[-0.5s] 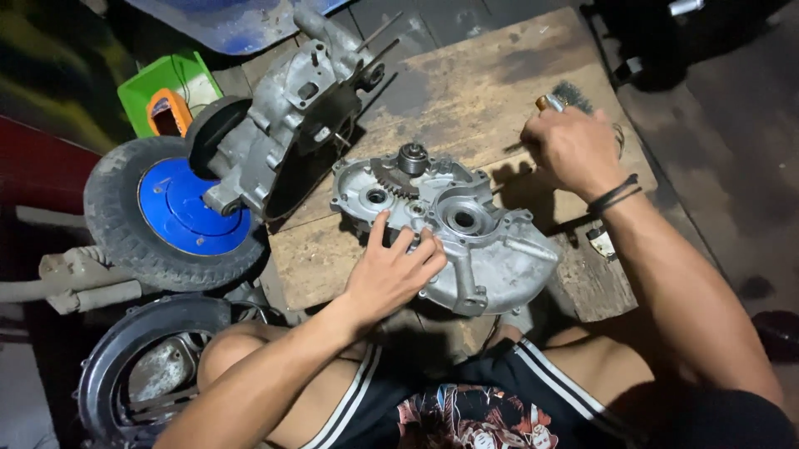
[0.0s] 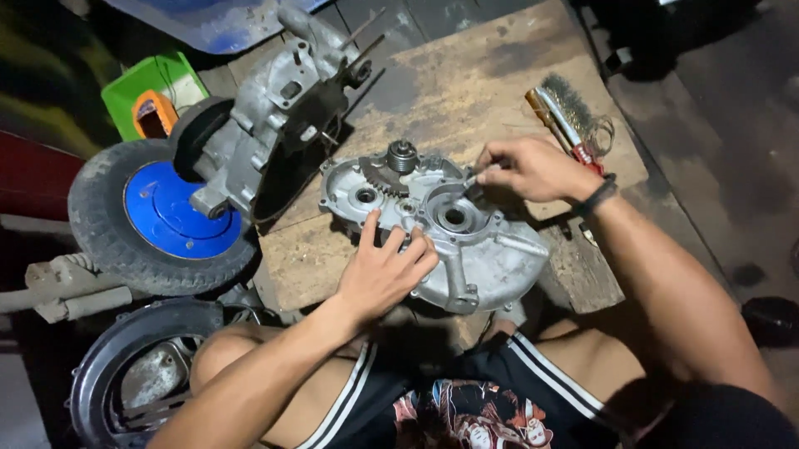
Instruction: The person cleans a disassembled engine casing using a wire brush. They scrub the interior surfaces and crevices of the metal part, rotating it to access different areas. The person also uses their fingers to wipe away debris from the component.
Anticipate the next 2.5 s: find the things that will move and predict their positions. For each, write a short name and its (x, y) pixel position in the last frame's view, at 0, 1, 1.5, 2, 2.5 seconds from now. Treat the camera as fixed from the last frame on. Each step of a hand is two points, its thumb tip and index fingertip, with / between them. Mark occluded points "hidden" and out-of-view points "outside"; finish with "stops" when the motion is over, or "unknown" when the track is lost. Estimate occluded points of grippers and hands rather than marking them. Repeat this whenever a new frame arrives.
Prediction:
small thin metal scraper: (471, 182) (498, 213) (485, 211) (498, 202) (533, 175)
left hand: (417, 244)/(424, 240) (426, 277)/(433, 274) (428, 285)/(431, 278) (427, 288)/(430, 283) (421, 285)/(426, 287)
right hand: (484, 180)/(486, 171) (509, 208)/(508, 205) (499, 206)/(495, 196) (519, 198)/(522, 189) (559, 175)/(552, 157)

